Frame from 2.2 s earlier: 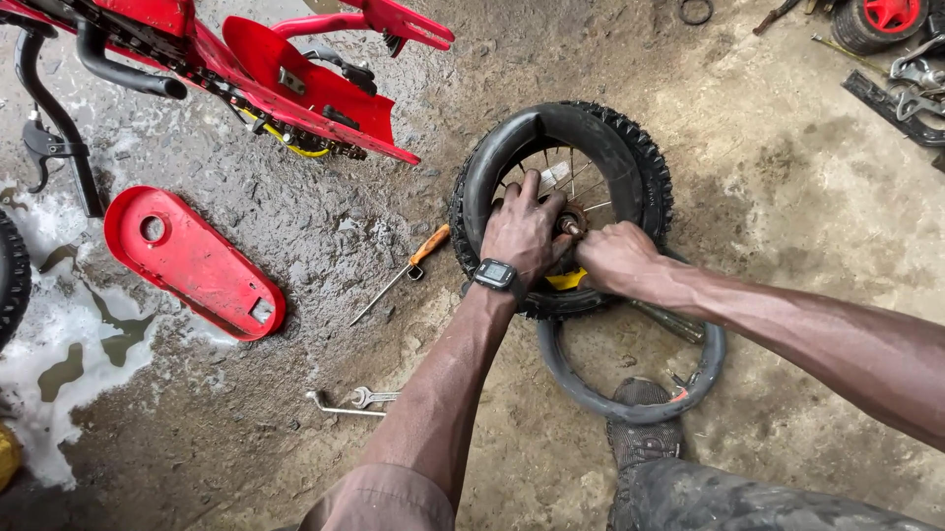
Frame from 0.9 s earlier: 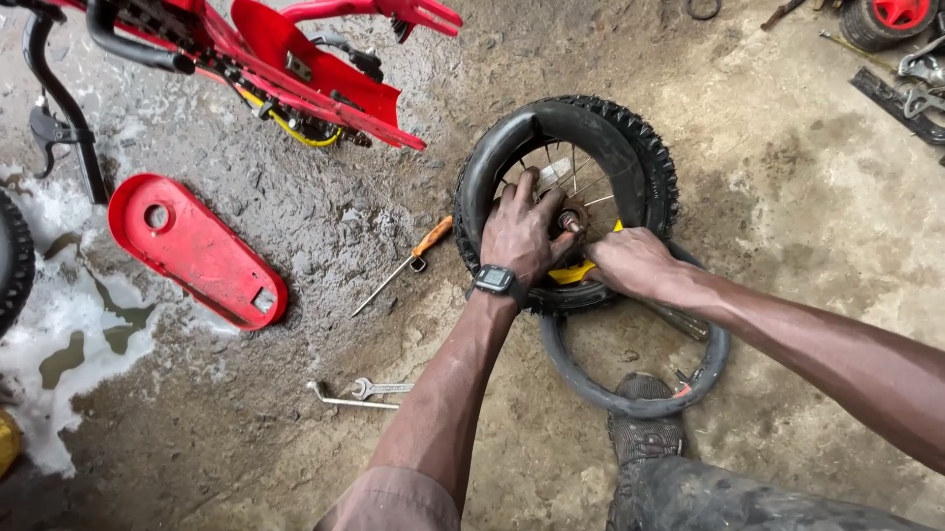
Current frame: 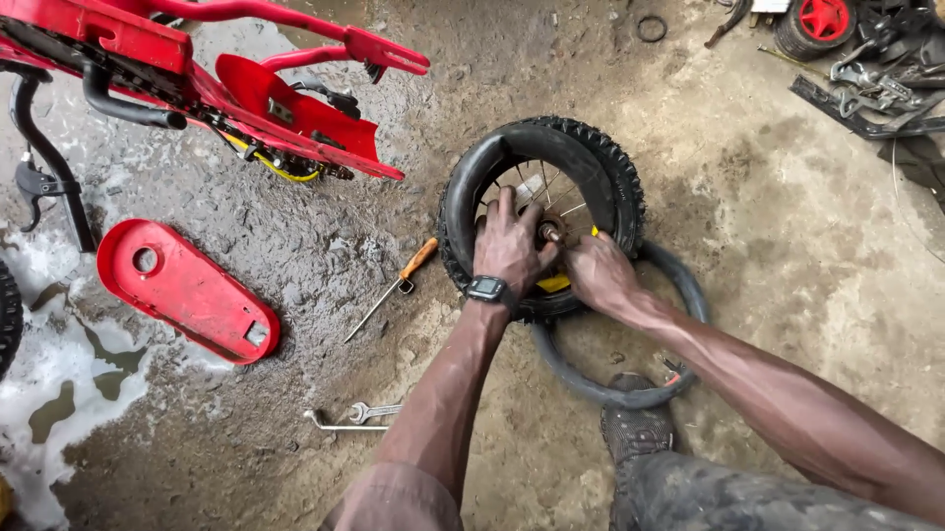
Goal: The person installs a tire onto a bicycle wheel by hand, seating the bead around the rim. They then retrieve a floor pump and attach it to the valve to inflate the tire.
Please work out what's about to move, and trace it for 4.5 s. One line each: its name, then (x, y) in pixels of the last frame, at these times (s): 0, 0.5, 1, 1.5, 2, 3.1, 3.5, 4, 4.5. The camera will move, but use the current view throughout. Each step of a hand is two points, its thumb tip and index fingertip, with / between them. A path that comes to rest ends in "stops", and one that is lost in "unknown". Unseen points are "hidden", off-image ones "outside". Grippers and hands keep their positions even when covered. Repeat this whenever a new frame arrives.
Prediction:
small bicycle wheel with yellow rim and black knobby tire: (542, 220) (534, 221) (530, 221) (535, 229) (529, 233) (523, 225) (506, 223) (528, 220) (518, 215)
black rubber inner tube: (534, 140) (530, 140) (548, 132) (590, 159) (588, 164) (575, 166) (558, 156) (590, 176) (584, 179)
left hand: (545, 247)/(537, 214) (526, 251)/(526, 215) (529, 244)/(549, 210) (554, 336)/(563, 310) (559, 335)/(556, 292) (517, 324)/(520, 293) (532, 329)/(529, 288) (507, 314)/(518, 300) (526, 318)/(533, 284)
right hand: (579, 268)/(569, 269) (633, 272)/(599, 252) (593, 310)/(568, 281) (623, 317)/(607, 294) (605, 277)/(583, 267) (609, 307)/(604, 281) (599, 277)/(568, 256) (585, 311)/(556, 279) (589, 298)/(578, 290)

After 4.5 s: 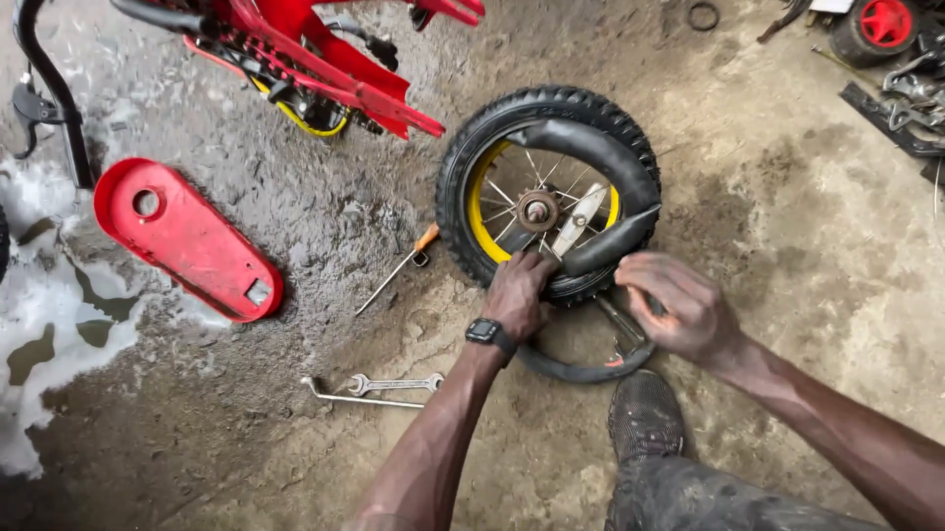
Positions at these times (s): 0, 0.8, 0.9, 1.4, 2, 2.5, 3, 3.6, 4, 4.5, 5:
small bicycle wheel with yellow rim and black knobby tire: (548, 198) (554, 199) (548, 198) (547, 198) (566, 201) (582, 199) (585, 199) (589, 199) (592, 195) (598, 179) (704, 201)
black rubber inner tube: (623, 165) (625, 174) (614, 173) (600, 184) (638, 213) (647, 206) (647, 219) hidden hidden hidden hidden
left hand: (544, 307)/(555, 271) (567, 314)/(563, 260) (560, 315)/(561, 265) (539, 311)/(550, 286) (539, 301)/(559, 281) (581, 316)/(584, 273) (555, 311)/(584, 273) (541, 295)/(564, 273) (518, 189)/(487, 175) (540, 190)/(536, 203) (607, 188)/(595, 189)
right hand: (626, 289)/(615, 279) (589, 295)/(576, 262) (623, 254)/(621, 221) (616, 286)/(567, 257) (595, 304)/(591, 284) (626, 301)/(600, 257) (650, 309)/(633, 259) (599, 314)/(589, 262) (620, 297)/(621, 259) (673, 203)/(688, 175) (816, 85)/(771, 107)

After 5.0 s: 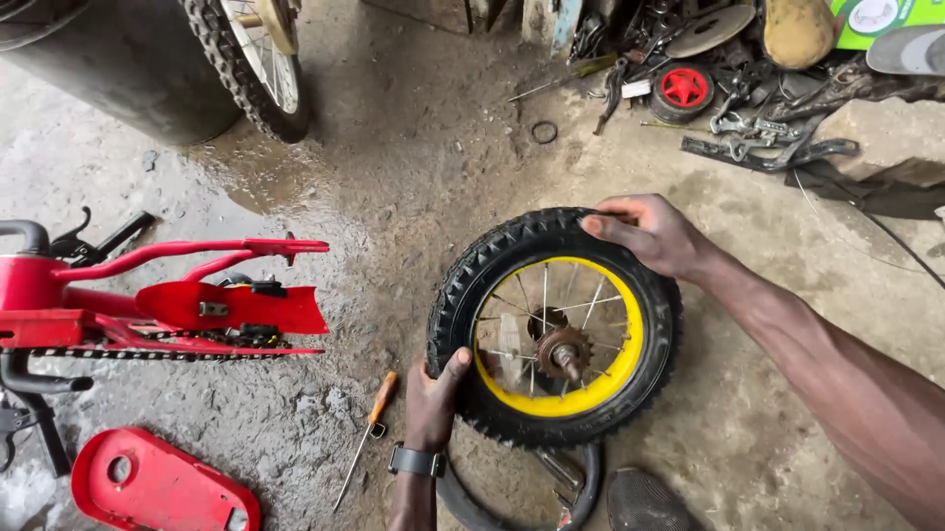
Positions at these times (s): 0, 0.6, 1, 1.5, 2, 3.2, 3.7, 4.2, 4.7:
small bicycle wheel with yellow rim and black knobby tire: (555, 330) (552, 363) (561, 354) (545, 331) (536, 333) (479, 357) (499, 359) (486, 425) outside
left hand: (468, 351)/(472, 342) (499, 325)/(473, 307) (518, 320)/(485, 300) (529, 333)/(483, 314) (514, 331)/(474, 301) (447, 356)/(401, 318) (519, 355)/(478, 286) (475, 414)/(431, 364) (565, 483)/(506, 444)
right hand: (588, 222)/(578, 233) (573, 299)/(571, 288) (593, 312)/(586, 272) (579, 316)/(586, 267) (569, 306)/(567, 248) (533, 310)/(534, 278) (522, 329)/(532, 304) (490, 412)/(501, 350) (539, 501)/(513, 436)

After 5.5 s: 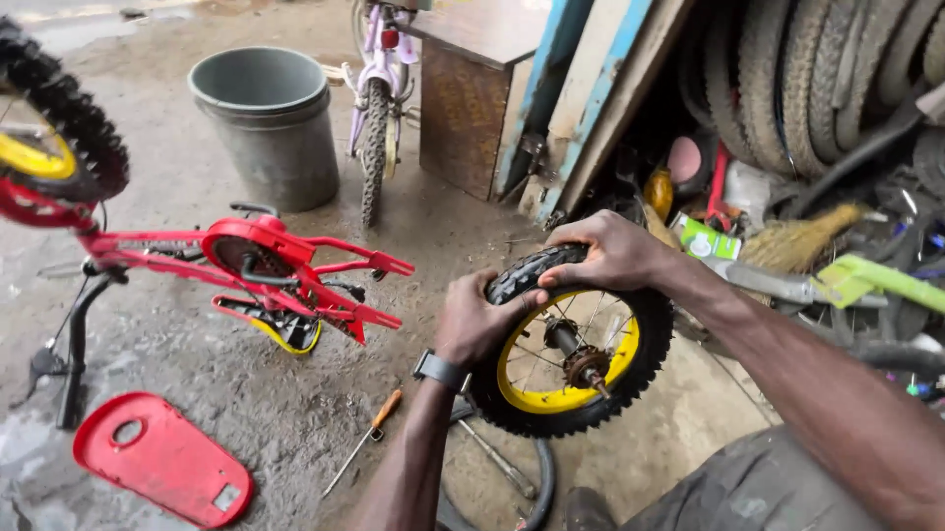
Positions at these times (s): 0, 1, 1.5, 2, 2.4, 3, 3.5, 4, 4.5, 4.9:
small bicycle wheel with yellow rim and black knobby tire: (569, 342) (559, 371) (536, 336) (531, 345) (534, 335) (545, 346) (527, 358) (527, 346) (520, 340) (522, 337)
left hand: (554, 296)/(515, 305) (542, 333)/(515, 332) (494, 292)/(469, 307) (485, 305)/(463, 314) (507, 312)/(464, 278) (476, 292)/(457, 311) (480, 342)/(460, 336) (524, 340)/(508, 312) (496, 339)/(487, 319) (510, 326)/(489, 314)
right hand: (545, 280)/(544, 260) (525, 317)/(533, 300) (510, 271)/(519, 244) (530, 281)/(518, 252) (504, 277)/(521, 257) (536, 266)/(539, 248) (532, 323)/(533, 300) (526, 342)/(529, 308) (523, 323)/(526, 303) (519, 327)/(519, 318)

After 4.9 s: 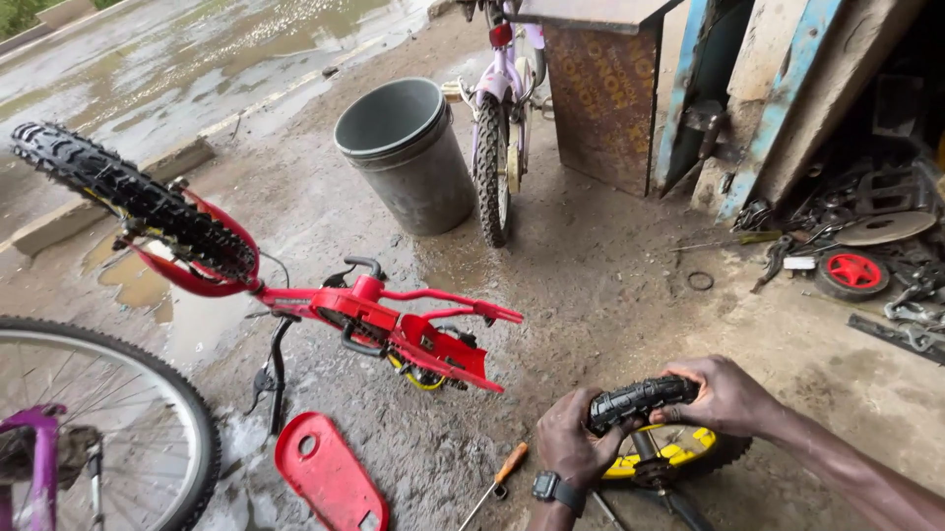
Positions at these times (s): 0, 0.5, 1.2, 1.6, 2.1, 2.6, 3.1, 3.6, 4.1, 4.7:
small bicycle wheel with yellow rim and black knobby tire: (657, 437) (639, 434) (646, 435) (629, 437) (644, 442) (661, 429) (662, 440) (658, 445) (662, 442) (626, 423)
left hand: (635, 421)/(606, 398) (615, 422)/(585, 375) (609, 406)/(592, 402) (609, 418)/(578, 397) (618, 413)/(594, 389) (617, 411)/(588, 397) (639, 414)/(612, 402) (636, 433)/(604, 412) (638, 445)/(594, 393) (563, 439)/(548, 430)
right hand: (652, 421)/(658, 401) (643, 423)/(642, 363) (639, 399)/(648, 386) (641, 405)/(642, 366) (637, 410)/(650, 394) (664, 397)/(663, 354) (656, 404)/(672, 381) (672, 416)/(677, 386) (694, 414)/(696, 377) (670, 436)/(659, 424)

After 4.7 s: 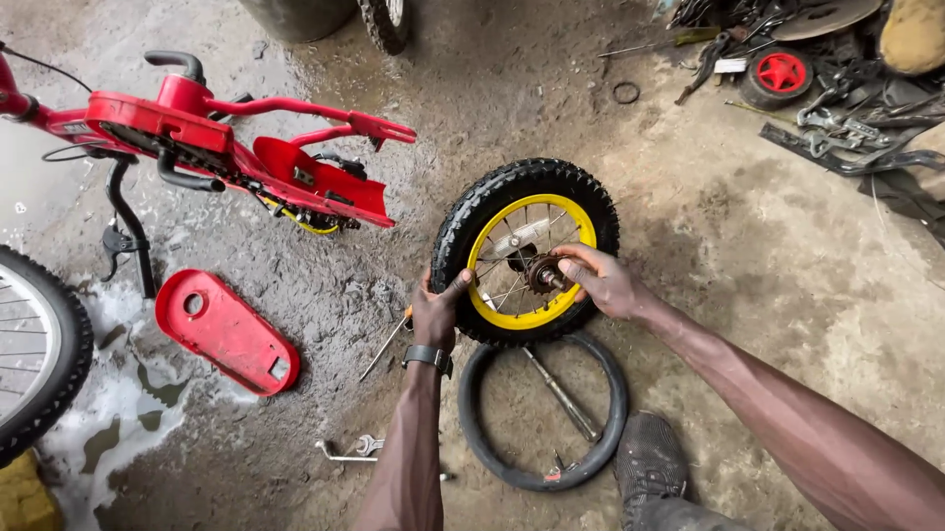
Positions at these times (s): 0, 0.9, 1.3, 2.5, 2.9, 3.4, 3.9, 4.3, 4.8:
small bicycle wheel with yellow rim and black knobby tire: (526, 254) (525, 257) (542, 251) (556, 250) (570, 244) (544, 245) (531, 249) (536, 249) (551, 250)
left hand: (461, 275)/(446, 269) (478, 267)/(437, 276) (507, 261)/(479, 259) (529, 275)/(485, 260) (542, 283)/(508, 261) (514, 275)/(477, 269) (496, 278)/(460, 276) (509, 278)/(464, 277) (538, 278)/(504, 273)
right hand: (567, 263)/(558, 252) (559, 301)/(560, 300) (566, 306)/(574, 311) (576, 303)/(572, 295) (579, 298)/(576, 295) (600, 292)/(591, 283) (560, 298)/(558, 289) (564, 290)/(564, 290) (616, 253)/(607, 252)

